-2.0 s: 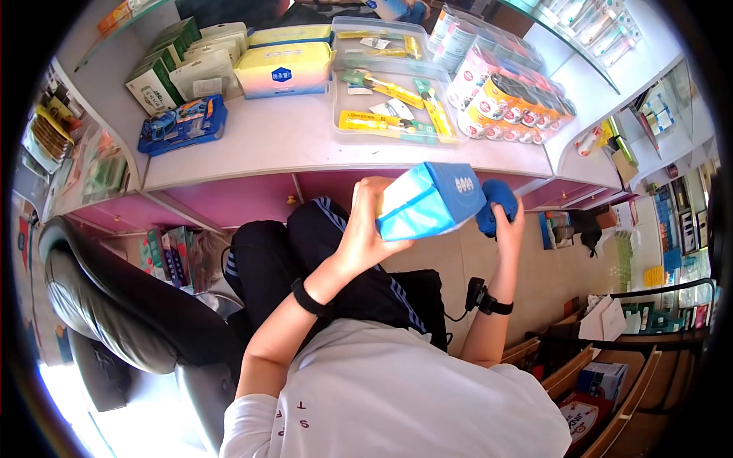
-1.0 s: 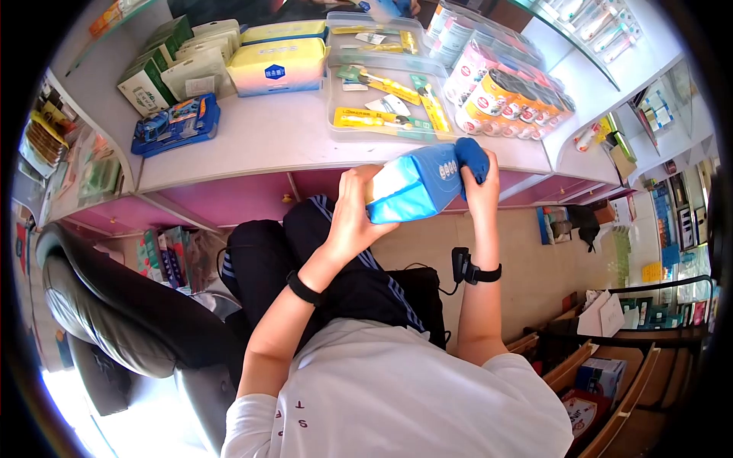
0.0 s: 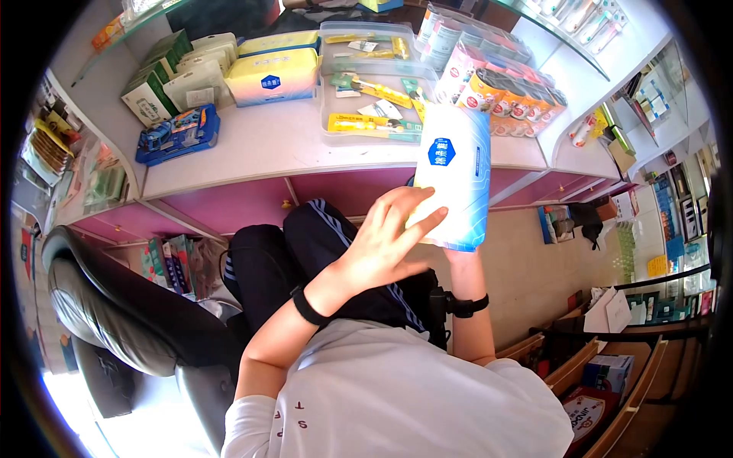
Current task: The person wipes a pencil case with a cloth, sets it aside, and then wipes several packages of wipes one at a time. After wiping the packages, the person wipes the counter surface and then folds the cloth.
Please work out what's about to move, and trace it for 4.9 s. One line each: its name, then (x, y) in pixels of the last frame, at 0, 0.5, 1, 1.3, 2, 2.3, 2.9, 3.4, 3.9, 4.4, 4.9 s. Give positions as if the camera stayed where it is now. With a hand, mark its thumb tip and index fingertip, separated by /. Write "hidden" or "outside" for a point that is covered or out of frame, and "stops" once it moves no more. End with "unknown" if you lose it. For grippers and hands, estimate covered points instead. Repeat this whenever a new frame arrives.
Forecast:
yellow and blue pack of wipes: (454, 177) (431, 189) (412, 186) (401, 178) (402, 176) (407, 166) (396, 182) (389, 183) (378, 156) (362, 121) (352, 136)
blue cloth: (467, 182) (468, 192) (447, 197) (427, 185) (476, 172) (411, 213) (479, 167) (447, 176) (437, 206) (399, 225) (439, 192)
left hand: (424, 236)/(445, 211) (424, 216)/(405, 189) (412, 216)/(379, 186) (406, 219)/(367, 181) (394, 223)/(359, 172) (389, 222)/(364, 171) (381, 229)/(353, 179) (375, 202)/(362, 185) (359, 163)/(368, 168) (369, 142)/(357, 148) (358, 150)/(347, 158)
right hand: (464, 192)/(445, 174) (454, 191)/(433, 179) (441, 215)/(451, 173) (428, 199)/(430, 165) (469, 187)/(483, 145) (407, 229)/(402, 192) (476, 171)/(488, 141) (434, 184)/(452, 153) (425, 216)/(434, 182) (401, 240)/(385, 207) (441, 198)/(455, 164)

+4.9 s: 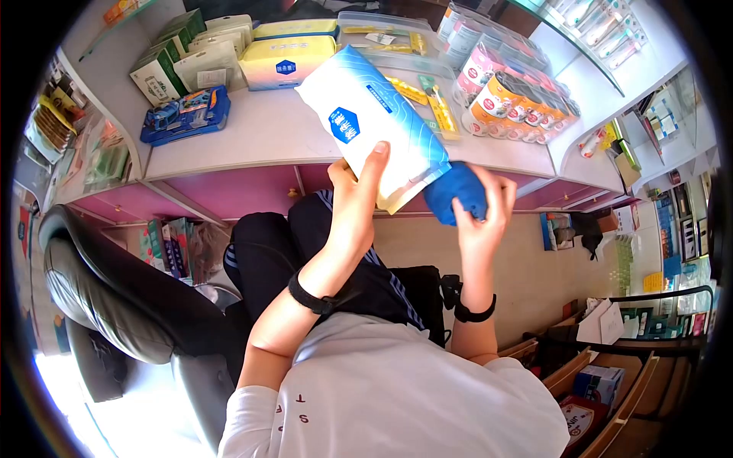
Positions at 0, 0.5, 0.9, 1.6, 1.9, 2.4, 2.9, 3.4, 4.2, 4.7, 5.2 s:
yellow and blue pack of wipes: (372, 128) (367, 128) (352, 116) (434, 167) (431, 187) (418, 196) (427, 171) (206, 146) (176, 142) stops
blue cloth: (455, 192) (424, 191) (403, 205) (540, 194) (523, 194) (552, 187) (484, 186) (438, 187) (394, 174) (454, 179) (432, 191)
left hand: (379, 143)/(363, 151) (367, 134)/(389, 137) (352, 122)/(371, 116) (390, 202)/(389, 150) (393, 225)/(393, 177) (383, 226)/(389, 198) (359, 204)/(349, 141) (186, 181)/(169, 136) (164, 166)/(145, 142) (399, 125)/(452, 63) (540, 243)/(572, 183)
right hand: (456, 198)/(474, 166) (416, 206)/(428, 170) (407, 217)/(409, 187) (537, 199)/(560, 178) (513, 199)/(528, 167) (553, 199)/(573, 174) (473, 184)/(481, 166) (450, 186)/(454, 164) (405, 171)/(406, 148) (432, 181)/(437, 155) (442, 196)/(445, 171)

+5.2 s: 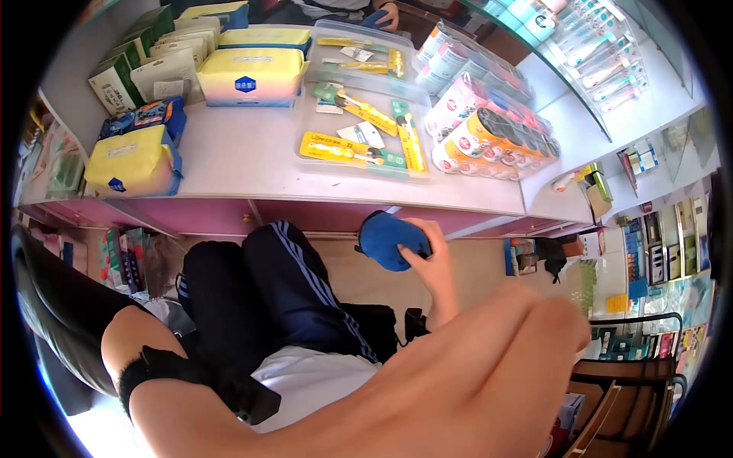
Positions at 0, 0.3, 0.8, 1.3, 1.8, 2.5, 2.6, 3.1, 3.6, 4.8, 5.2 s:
yellow and blue pack of wipes: (250, 77) (250, 77) (250, 77) (250, 77) (251, 68) (373, 105) (418, 157) (459, 276) (477, 278) (415, 271) (426, 267)
blue cloth: (392, 240) (388, 239) (396, 241) (402, 236) (400, 241) (460, 244) (488, 246) (491, 290) (482, 308) (444, 273) (419, 273)
left hand: (494, 388)/(548, 325) (510, 403)/(551, 336) (285, 83)/(294, 43) (253, 91)/(271, 43) (243, 79)/(265, 31) (378, 133)/(413, 74) (418, 186)/(464, 139) (454, 290)/(495, 272) (451, 300)/(494, 235) (406, 289)/(408, 255) (402, 283)/(405, 246)
right hand: (401, 246)/(408, 220) (397, 243)/(403, 218) (406, 243)/(411, 220) (410, 241)/(416, 218) (409, 245)/(416, 221) (465, 248)/(484, 233) (492, 254)/(513, 242) (482, 296)/(483, 269) (496, 296)/(482, 282) (440, 279)/(454, 266) (416, 281)/(432, 264)

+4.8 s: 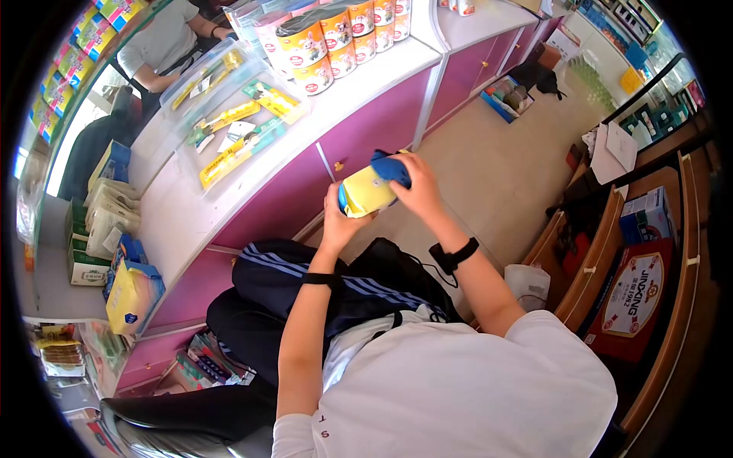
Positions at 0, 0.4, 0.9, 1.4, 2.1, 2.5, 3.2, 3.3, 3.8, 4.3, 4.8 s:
yellow and blue pack of wipes: (371, 189) (380, 176) (389, 178) (426, 191) (419, 187) (397, 220) (386, 197) (378, 198) (371, 200) (362, 207) (357, 212)
blue cloth: (391, 169) (347, 191) (436, 133) (411, 202) (382, 232) (403, 172) (410, 175) (412, 168) (444, 173) (372, 193) (394, 164)
left hand: (375, 211)/(350, 182) (370, 208)/(343, 177) (371, 195)/(364, 155) (405, 214)/(380, 176) (388, 222)/(364, 185) (388, 224)/(355, 190) (403, 198)/(372, 164) (399, 199)/(368, 168) (373, 183)/(334, 175) (364, 180)/(348, 176) (362, 186)/(352, 178)
right hand: (393, 177)/(393, 155) (353, 200)/(349, 173) (431, 135)/(439, 108) (411, 219)/(408, 182) (390, 245)/(376, 216) (407, 186)/(401, 157) (408, 176)/(404, 153) (407, 171)/(404, 151) (443, 164)/(447, 151) (374, 201)/(362, 179) (400, 168)/(390, 148)

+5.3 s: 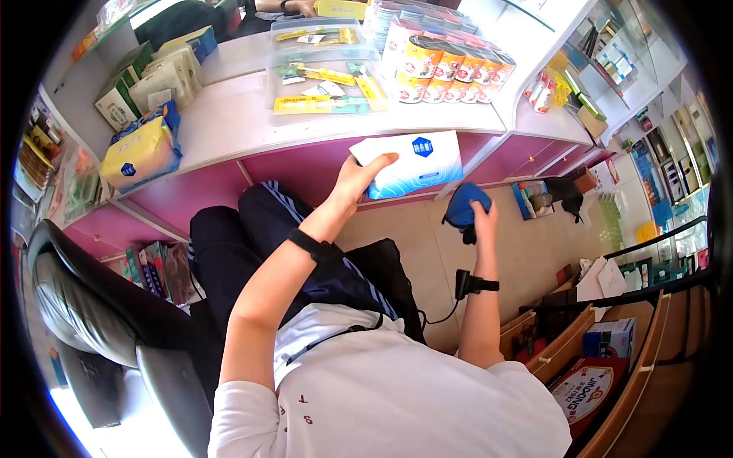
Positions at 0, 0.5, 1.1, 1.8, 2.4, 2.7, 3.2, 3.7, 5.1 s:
yellow and blue pack of wipes: (410, 164) (418, 192) (412, 171) (417, 190) (384, 182) (405, 184) (415, 185) (427, 186) (400, 183)
blue cloth: (466, 208) (473, 184) (457, 209) (467, 177) (440, 178) (477, 192) (472, 184) (438, 229) (466, 188)
left hand: (394, 153)/(387, 149) (404, 164)/(398, 169) (423, 168)/(384, 142) (421, 192)/(401, 166) (417, 192)/(422, 153) (405, 200)/(417, 162) (410, 197)/(440, 182) (423, 200)/(455, 190) (394, 167)/(362, 161)
right hand: (472, 199)/(479, 193) (459, 200)/(466, 179) (445, 209)/(458, 189) (465, 180)/(471, 158) (439, 187)/(440, 160) (477, 187)/(482, 171) (477, 174)/(475, 166) (485, 199)/(452, 181) (473, 195)/(473, 170)

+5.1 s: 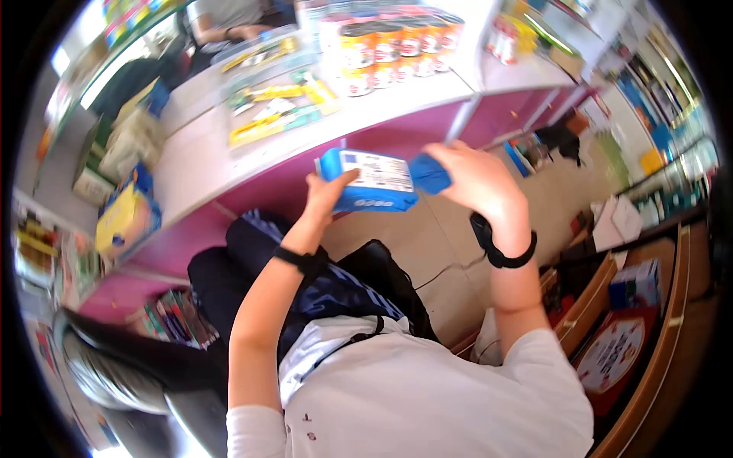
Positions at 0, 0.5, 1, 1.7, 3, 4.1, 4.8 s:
yellow and blue pack of wipes: (369, 181) (440, 157) (360, 181) (333, 190) (364, 172) (364, 182) (312, 165)
blue cloth: (428, 173) (370, 269) (383, 280) (304, 73) (429, 135) (409, 139) (392, 166)
left hand: (356, 167)/(327, 169) (421, 243)/(392, 183) (341, 169)/(322, 172) (338, 167)/(319, 162) (361, 180)/(315, 143) (364, 191)/(329, 146) (308, 170)/(269, 141)
right hand: (438, 179)/(431, 151) (371, 326)/(345, 308) (352, 333)/(303, 313) (314, 105)/(320, 31) (441, 132)/(440, 116) (393, 143)/(414, 118) (396, 177)/(387, 150)

